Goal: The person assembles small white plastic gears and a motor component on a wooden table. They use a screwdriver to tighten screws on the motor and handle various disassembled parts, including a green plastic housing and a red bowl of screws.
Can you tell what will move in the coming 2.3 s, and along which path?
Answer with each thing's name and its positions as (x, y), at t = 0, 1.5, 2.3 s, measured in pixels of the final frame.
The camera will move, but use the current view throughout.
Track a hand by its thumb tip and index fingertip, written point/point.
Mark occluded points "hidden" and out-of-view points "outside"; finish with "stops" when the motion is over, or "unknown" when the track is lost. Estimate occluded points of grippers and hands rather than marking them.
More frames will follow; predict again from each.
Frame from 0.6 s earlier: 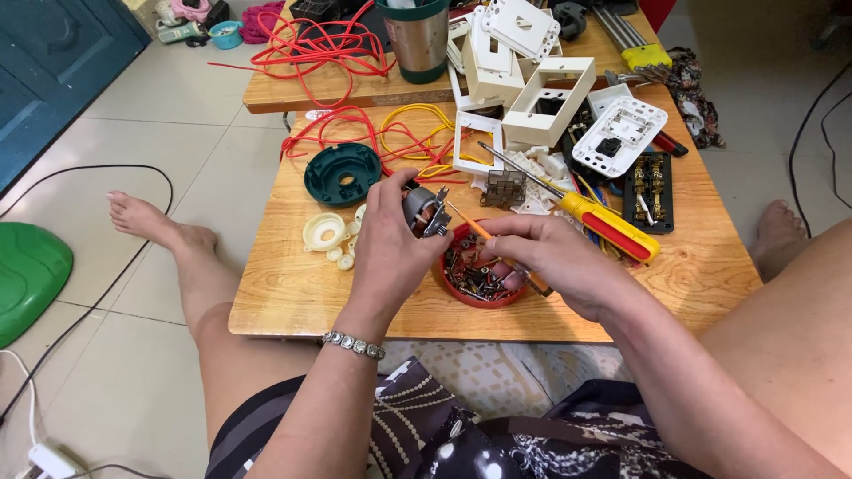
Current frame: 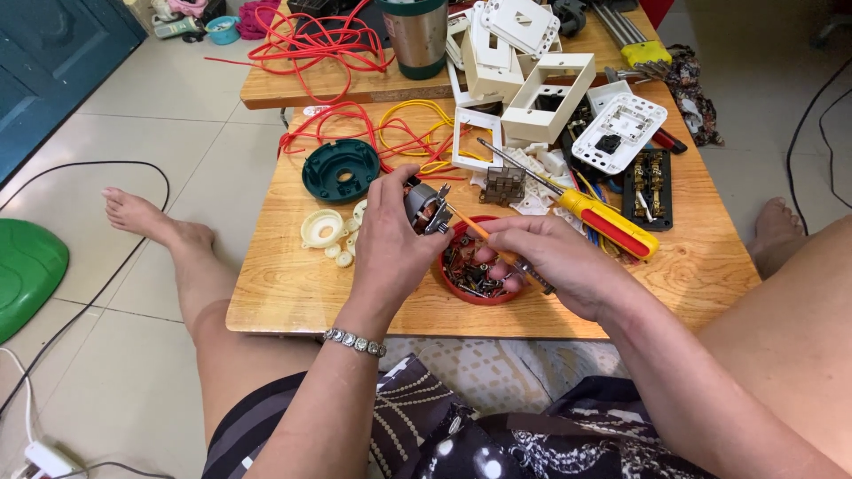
small metal electric motor: (425, 209) (438, 210) (450, 215)
thin orange screwdriver: (499, 247) (509, 253) (519, 265)
left hand: (450, 237)/(414, 168) (455, 242)/(428, 168) (467, 249)/(445, 170)

